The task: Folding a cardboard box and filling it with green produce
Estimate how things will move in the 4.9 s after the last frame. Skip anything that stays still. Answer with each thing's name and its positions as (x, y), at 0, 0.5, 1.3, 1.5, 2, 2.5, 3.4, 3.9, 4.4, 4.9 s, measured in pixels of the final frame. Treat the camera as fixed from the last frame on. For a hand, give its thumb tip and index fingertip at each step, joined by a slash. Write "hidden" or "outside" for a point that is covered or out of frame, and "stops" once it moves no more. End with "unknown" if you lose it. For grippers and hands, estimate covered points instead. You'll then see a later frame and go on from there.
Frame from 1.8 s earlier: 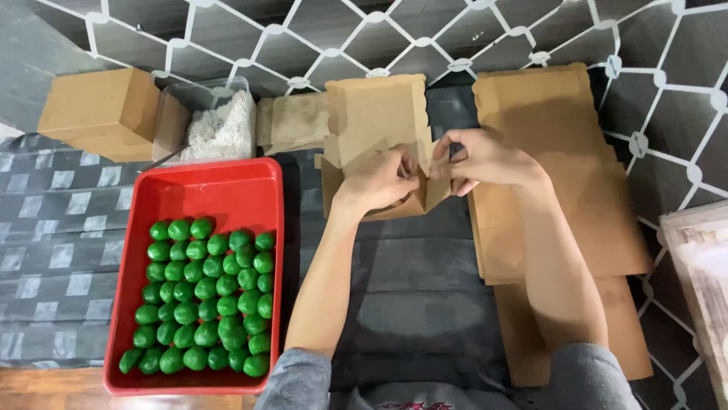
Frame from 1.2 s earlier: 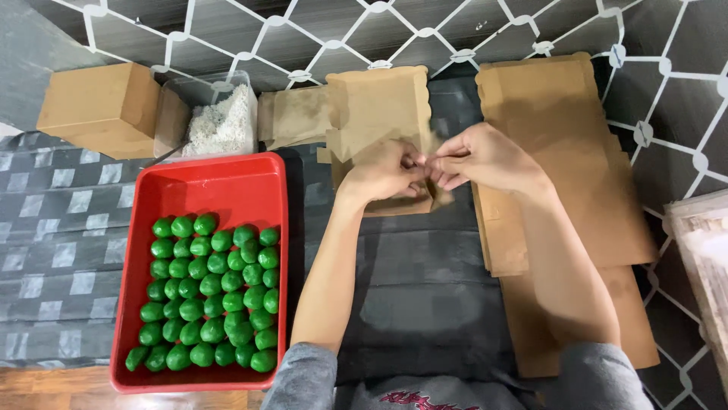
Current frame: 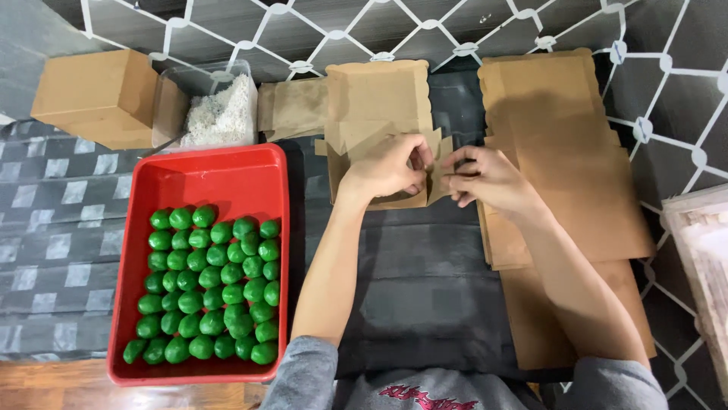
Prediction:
left hand: (422, 178)/(429, 166) (431, 178)/(429, 165) (425, 190)/(430, 172) (426, 192)/(428, 172) (431, 191)/(432, 171) (432, 188)/(430, 166) (430, 190)/(431, 169) stops
right hand: (449, 184)/(442, 168) (438, 187)/(437, 169) (433, 187)/(437, 162) (434, 188)/(437, 164) (429, 188)/(440, 164) (432, 185)/(434, 162) (432, 192)/(436, 161) (433, 188)/(438, 158) (437, 187)/(437, 156) (441, 187)/(440, 166)

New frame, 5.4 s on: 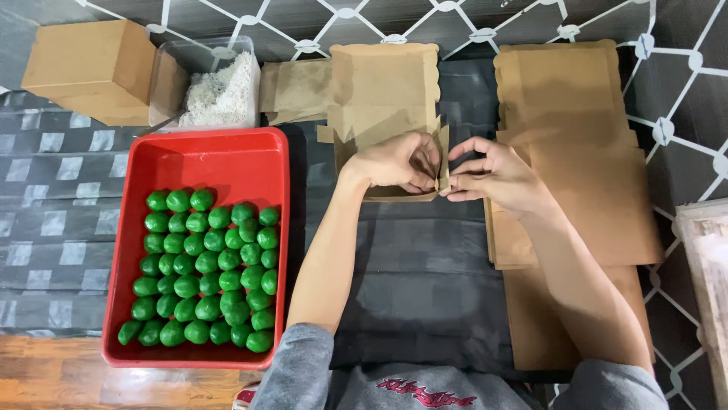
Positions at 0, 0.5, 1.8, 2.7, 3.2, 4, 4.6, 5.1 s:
left hand: (434, 187)/(436, 164) (435, 186)/(438, 163) (438, 189)/(440, 165) (429, 188)/(438, 166) (440, 184)/(441, 164) (438, 184)/(442, 183) (453, 171)/(432, 189) (452, 172)/(434, 187)
right hand: (450, 184)/(448, 159) (446, 184)/(446, 161) (440, 187)/(448, 161) (440, 185)/(445, 184) (438, 178)/(442, 170) (448, 183)/(440, 177) (447, 180)/(438, 177) (431, 105)/(422, 84)

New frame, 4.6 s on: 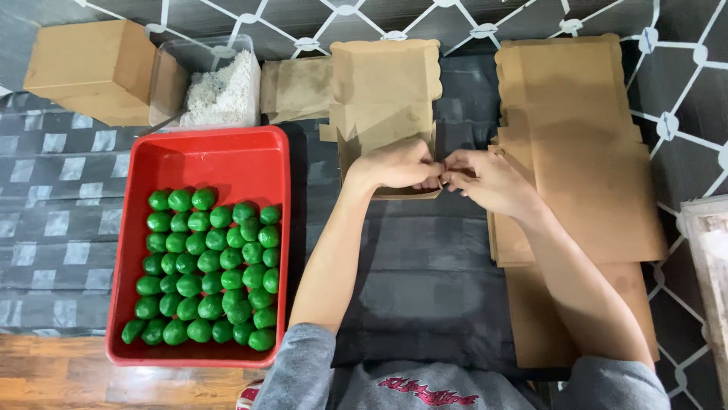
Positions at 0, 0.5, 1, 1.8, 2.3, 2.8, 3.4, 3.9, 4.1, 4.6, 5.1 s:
left hand: (453, 168)/(433, 187) (452, 169)/(435, 184) (450, 173)/(435, 184) (451, 176)/(436, 154) (433, 148)/(427, 153) (439, 123)/(434, 113) (431, 132)/(435, 118) (433, 134)/(436, 120) (432, 134)/(436, 120) (432, 135)/(438, 121) (433, 132)/(443, 128)
right hand: (448, 177)/(439, 174) (432, 102)/(422, 81) (436, 111)/(423, 94) (437, 112)/(432, 107) (445, 134)/(430, 124) (443, 137)/(440, 113) (456, 135)/(453, 119) (456, 130)/(453, 114) (442, 132)/(453, 116) (441, 129)/(459, 114) (438, 129)/(449, 115)

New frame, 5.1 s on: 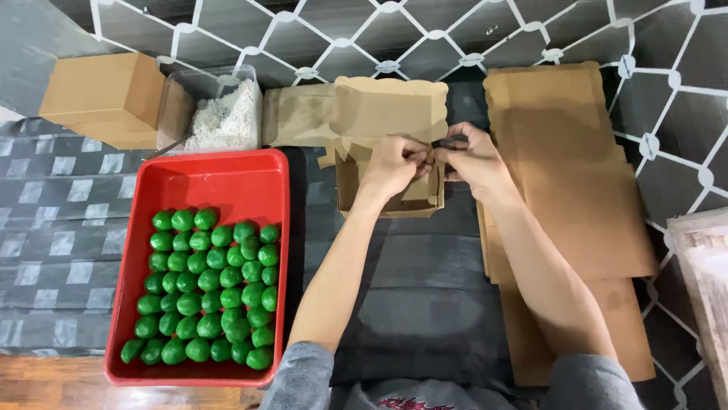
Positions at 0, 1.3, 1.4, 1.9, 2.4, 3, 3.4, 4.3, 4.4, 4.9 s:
left hand: (426, 156)/(435, 152) (424, 157)/(433, 149) (424, 159)/(435, 149) (489, 245)/(484, 256) (601, 360)/(596, 378) (535, 333)/(546, 312) (355, 152)/(334, 153) (325, 165)/(335, 161) (323, 167)/(334, 164) (333, 158)/(339, 160)
right hand: (431, 153)/(441, 140) (437, 156)/(441, 145) (438, 149)/(440, 145) (440, 137)/(451, 125) (468, 64)/(472, 55) (448, 134)/(444, 125) (360, 126)/(339, 115) (358, 140)/(356, 143) (362, 135)/(358, 139) (365, 153)/(364, 155)

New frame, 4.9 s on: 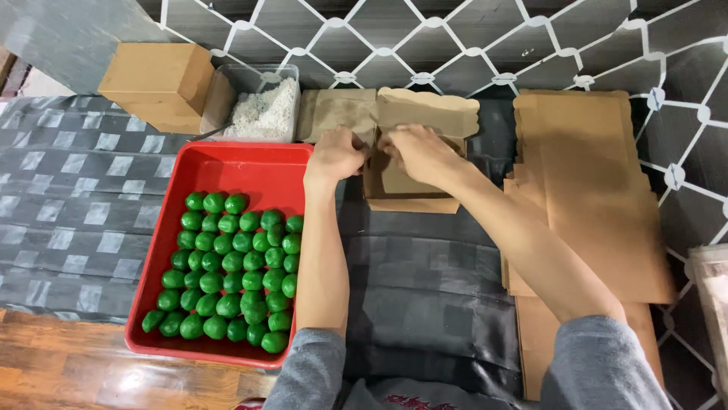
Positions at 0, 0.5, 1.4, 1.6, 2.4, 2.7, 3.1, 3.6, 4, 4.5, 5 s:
left hand: (362, 157)/(366, 159) (363, 149)/(366, 155) (382, 176)/(369, 155) (381, 184)/(367, 154) (377, 154)/(375, 141) (370, 157)/(373, 140) (377, 155)/(374, 142) (379, 156)/(378, 147) (382, 154)/(378, 143) (380, 153)/(379, 146) (374, 153)/(375, 144)
right hand: (393, 154)/(391, 157) (378, 148)/(378, 148) (382, 152)/(375, 142) (381, 147)/(376, 141) (385, 166)/(379, 159) (386, 160)/(382, 150) (386, 162)/(383, 148) (398, 154)/(385, 148) (394, 160)/(381, 150) (381, 164)/(382, 151) (387, 167)/(382, 154)

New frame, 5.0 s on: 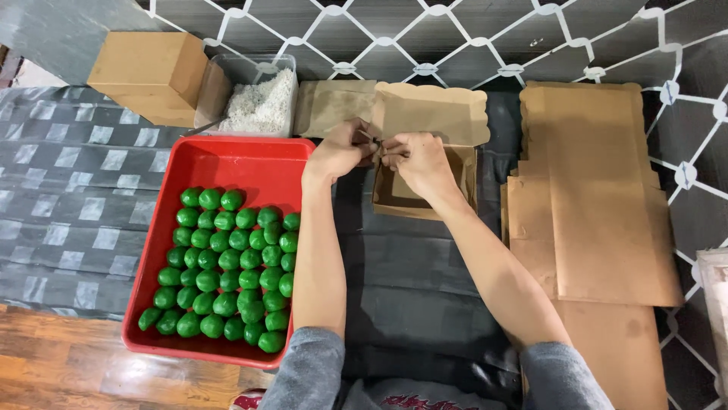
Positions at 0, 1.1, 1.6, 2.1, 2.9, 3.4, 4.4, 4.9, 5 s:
brown folding cardboard box with scalloped lid: (428, 149) (428, 149) (435, 138) (438, 143) (451, 144) (450, 142) (460, 141) stops
left hand: (375, 146)/(376, 137) (392, 153)/(386, 128) (385, 98)/(360, 75) (376, 83)/(370, 68) (396, 101)/(394, 70) (396, 100)/(389, 74) (399, 99)/(407, 87) (405, 101)/(408, 89) (409, 101)/(406, 90)
right hand: (388, 161)/(383, 148) (458, 134)/(486, 80) (476, 126)/(507, 48) (437, 106)/(429, 71) (405, 108)/(421, 99) (416, 104)/(412, 95) (418, 101)/(422, 96) stops

